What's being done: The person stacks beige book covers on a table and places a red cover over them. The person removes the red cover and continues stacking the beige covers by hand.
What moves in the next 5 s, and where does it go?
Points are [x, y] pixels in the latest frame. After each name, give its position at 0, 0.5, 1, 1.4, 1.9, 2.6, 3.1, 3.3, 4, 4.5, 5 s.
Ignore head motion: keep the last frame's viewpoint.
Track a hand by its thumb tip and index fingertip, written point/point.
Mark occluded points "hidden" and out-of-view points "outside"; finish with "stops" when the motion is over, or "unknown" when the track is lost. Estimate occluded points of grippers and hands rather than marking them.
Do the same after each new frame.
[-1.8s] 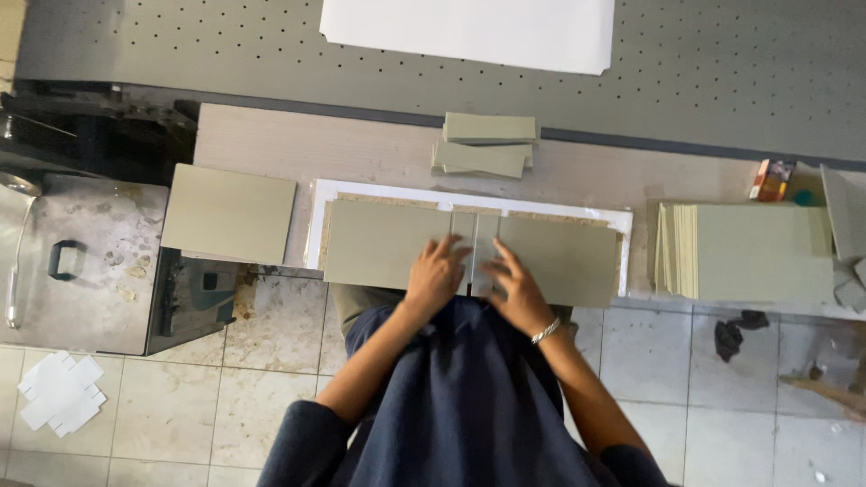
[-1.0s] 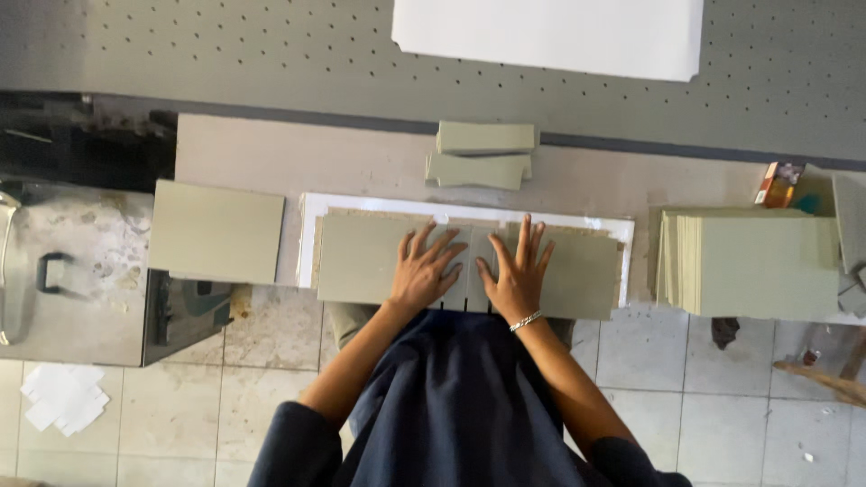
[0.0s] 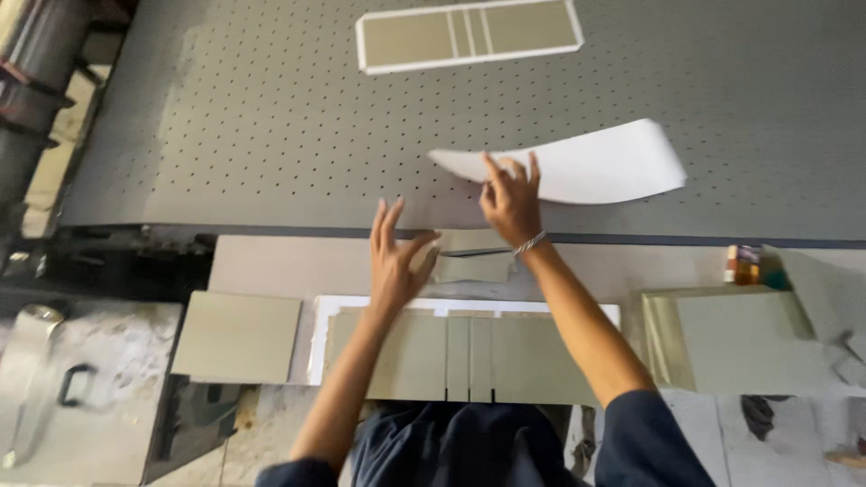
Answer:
red cover sheet with white back: [575, 168] [540, 217] [415, 246] [434, 374] [461, 368] [460, 364] [463, 358] stops
left hand: [435, 251]/[438, 236] [485, 193]/[508, 202] [189, 197]/[195, 199] [269, 351]/[286, 326] [313, 343]/[326, 320] [313, 337]/[328, 313] [312, 338]/[323, 315] [320, 333]/[329, 315] [319, 332]/[332, 312] [320, 332]/[333, 312] [326, 339]/[335, 313]
right hand: [489, 184]/[483, 152] [554, 262]/[567, 249] [640, 277]/[654, 268] [589, 356]/[586, 328] [609, 364]/[607, 330] [606, 367]/[606, 328] [594, 358]/[598, 326] [598, 359]/[600, 328] [602, 361]/[601, 327] [600, 361]/[602, 328] [593, 354]/[598, 330]

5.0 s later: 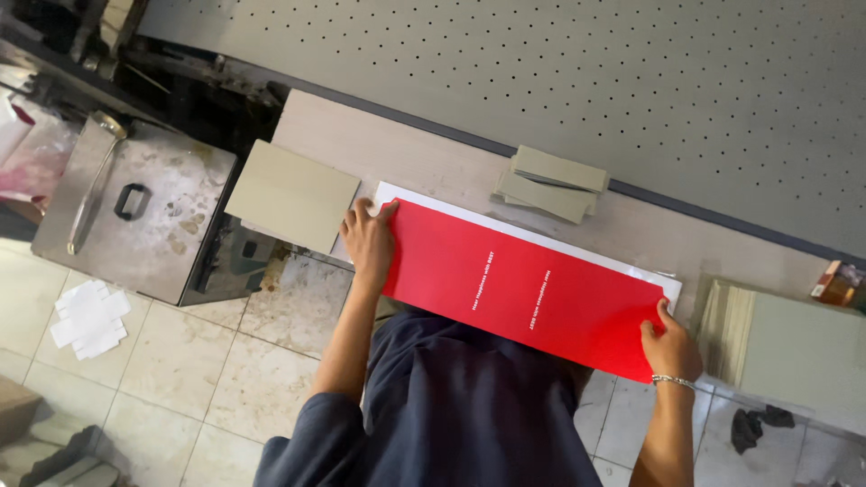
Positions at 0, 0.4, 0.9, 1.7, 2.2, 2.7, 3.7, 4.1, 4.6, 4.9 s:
red cover sheet with white back: [516, 288] [521, 283] [578, 278] [539, 296] [534, 308] [572, 263] outside stops
beige cover board: hidden hidden hidden hidden hidden hidden [832, 361] [832, 361] [835, 362] [863, 378]
left hand: [382, 227]/[396, 205] [521, 284]/[520, 249] [443, 232]/[428, 194] [458, 237]/[452, 202] [484, 308]/[511, 306] [398, 197]/[402, 193] [470, 208]/[469, 203] [463, 255]/[458, 226] stops
right hand: [644, 322]/[657, 302] [634, 314]/[666, 304] [450, 275]/[463, 236] [607, 283]/[644, 264] [524, 320]/[510, 294] [681, 308]/[678, 295] [620, 243]/[630, 257] [654, 332]/[652, 325] [769, 407]/[820, 364] [842, 421]/[832, 381]

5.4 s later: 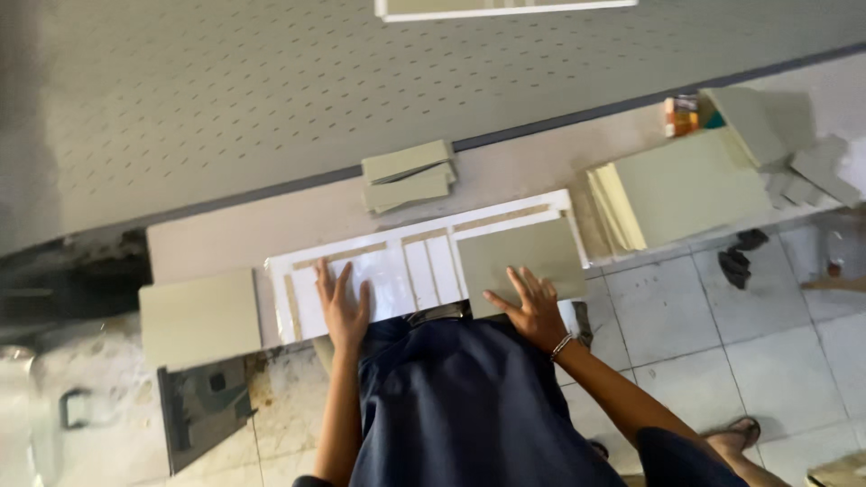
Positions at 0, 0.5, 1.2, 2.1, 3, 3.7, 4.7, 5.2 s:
beige cover board: [521, 265] [509, 257] [499, 261] stops
beige cover board: [200, 318] [200, 318] [168, 331] [333, 301] stops
narrow beige spine strip: hidden hidden hidden [403, 186] [403, 186] [377, 190] [414, 272] [415, 272]
narrow beige spine strip: hidden hidden hidden [402, 155] [402, 155] [414, 160] [441, 266] [438, 267]
left hand: [366, 283]/[350, 265] [301, 297]/[298, 273] [210, 361]/[197, 333] [372, 337]/[379, 325] [393, 284]/[384, 275] [359, 228]/[359, 190] [427, 304]/[423, 273] [420, 304]/[420, 272]
right hand: [507, 302]/[485, 294] [499, 294]/[474, 285] [499, 301]/[473, 284] [498, 296]/[469, 283] [465, 258]/[473, 253] [429, 171]/[418, 147] [440, 305]/[448, 276] [438, 301]/[444, 274]

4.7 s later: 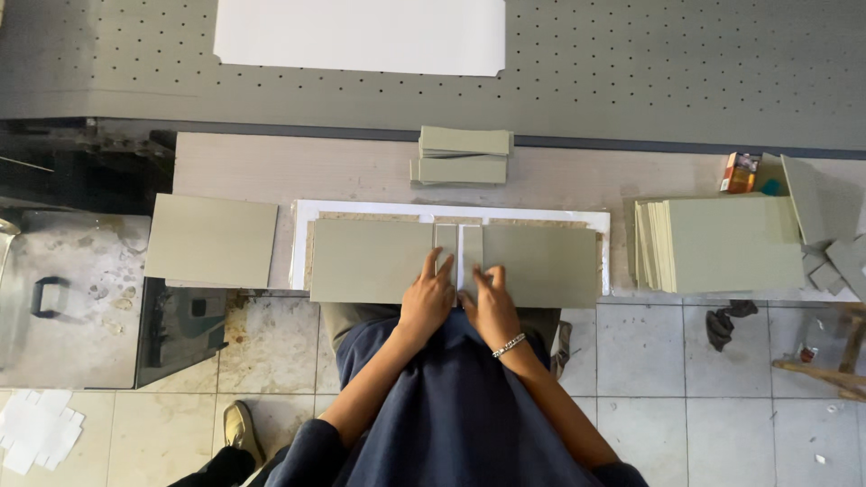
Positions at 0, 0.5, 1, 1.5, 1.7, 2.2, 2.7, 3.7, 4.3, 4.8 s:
red cover sheet with white back: [360, 32] [360, 32] [360, 32] [360, 32] [360, 32] [360, 32] outside [495, 260] [511, 264] [500, 261]
left hand: [448, 292]/[452, 260] [441, 290]/[450, 258] [446, 280]/[449, 244] [439, 261]/[449, 245] [439, 256]/[448, 234] [388, 245]/[384, 224] [417, 158]/[424, 142] [195, 217]/[227, 193] [289, 248]/[312, 219] [289, 248]/[311, 222]
right hand: [461, 296]/[474, 270] [459, 291]/[470, 267] [469, 274]/[474, 252] [474, 254]/[471, 230] [479, 250]/[496, 214] [477, 88]/[498, 46] [481, 88]/[484, 56] [596, 244]/[601, 220] [604, 269]/[604, 242] [602, 269]/[602, 240]

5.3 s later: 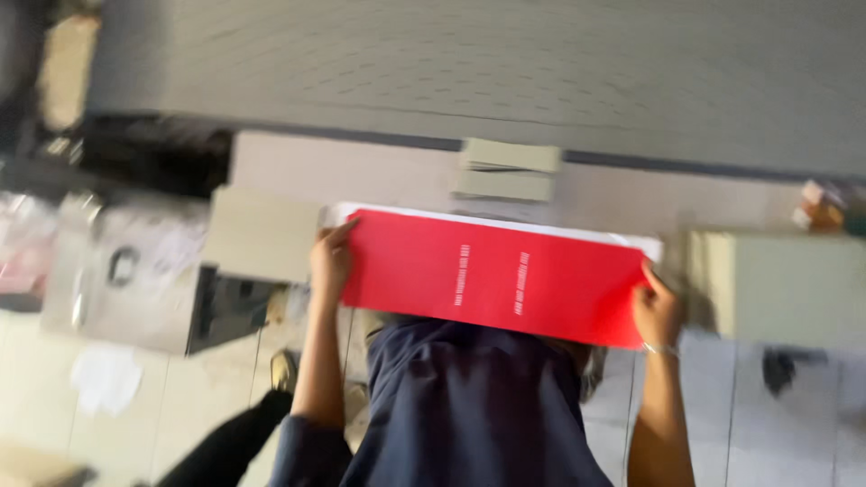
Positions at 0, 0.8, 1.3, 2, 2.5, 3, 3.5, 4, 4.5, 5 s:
left hand: [342, 248]/[354, 221] [343, 248]/[359, 227] [343, 248]/[358, 226] [366, 245]/[362, 227] [373, 230]/[365, 206] [498, 265]/[493, 237] [401, 229]/[379, 199] [471, 309]/[474, 267] [470, 316]/[492, 311] [470, 301]/[487, 292]
right hand: [642, 290]/[645, 263] [646, 291]/[648, 263] [645, 294]/[648, 264] [602, 277]/[635, 254] [547, 251]/[568, 225] [582, 256]/[615, 225] [402, 279]/[405, 245] [515, 327]/[526, 275] [513, 311]/[492, 291] [540, 297]/[511, 277]

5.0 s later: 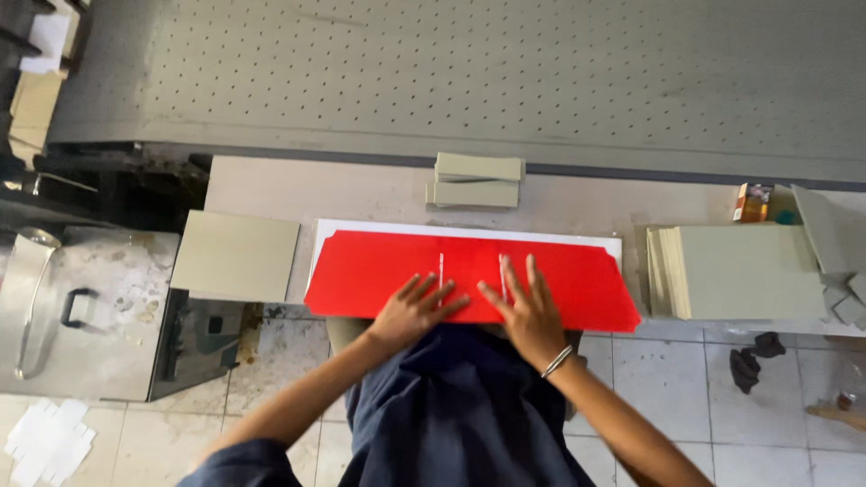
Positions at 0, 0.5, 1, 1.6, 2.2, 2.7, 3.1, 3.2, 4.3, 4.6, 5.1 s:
red cover sheet with white back: [471, 277] [482, 212] [679, 78] stops
beige cover board: hidden [580, 225] [774, 62] [774, 62] [774, 62] [774, 62] [774, 62] [774, 62] hidden hidden hidden
beige cover board: hidden [378, 213] [648, 65] stops
narrow beige spine strip: hidden [465, 217] [691, 58] [691, 58] [691, 58] [691, 58] [691, 58] [691, 58] hidden hidden hidden
narrow beige spine strip: hidden [493, 219] [712, 58] [712, 58] [712, 58] [712, 58] [712, 58] [712, 58] hidden hidden hidden
beige cover board: hidden hidden [757, 273] [757, 273] [756, 280] [671, 265] [553, 294] [552, 294] [550, 285] stops
beige cover board: hidden hidden [246, 249] [246, 249] [246, 249] [246, 249] [246, 249] [246, 249] [230, 259] [277, 256] [390, 281]
left hand: [445, 309]/[461, 299] [324, 201]/[310, 187] [393, 131]/[376, 95] [390, 285]/[388, 271] [394, 286]/[391, 274] [394, 288]/[392, 273] [396, 286]/[391, 271] [395, 285]/[391, 271] [258, 304]/[260, 269] [295, 285]/[302, 263] [420, 326]/[429, 310]
right hand: [511, 301]/[482, 282] [638, 222]/[653, 211] [632, 125]/[639, 131] [666, 285]/[676, 276] [762, 339]/[747, 287] [661, 314]/[629, 294] [533, 331]/[515, 318] [533, 329]/[515, 316] [538, 327]/[527, 307] [537, 329]/[521, 310] [530, 330]/[512, 311]

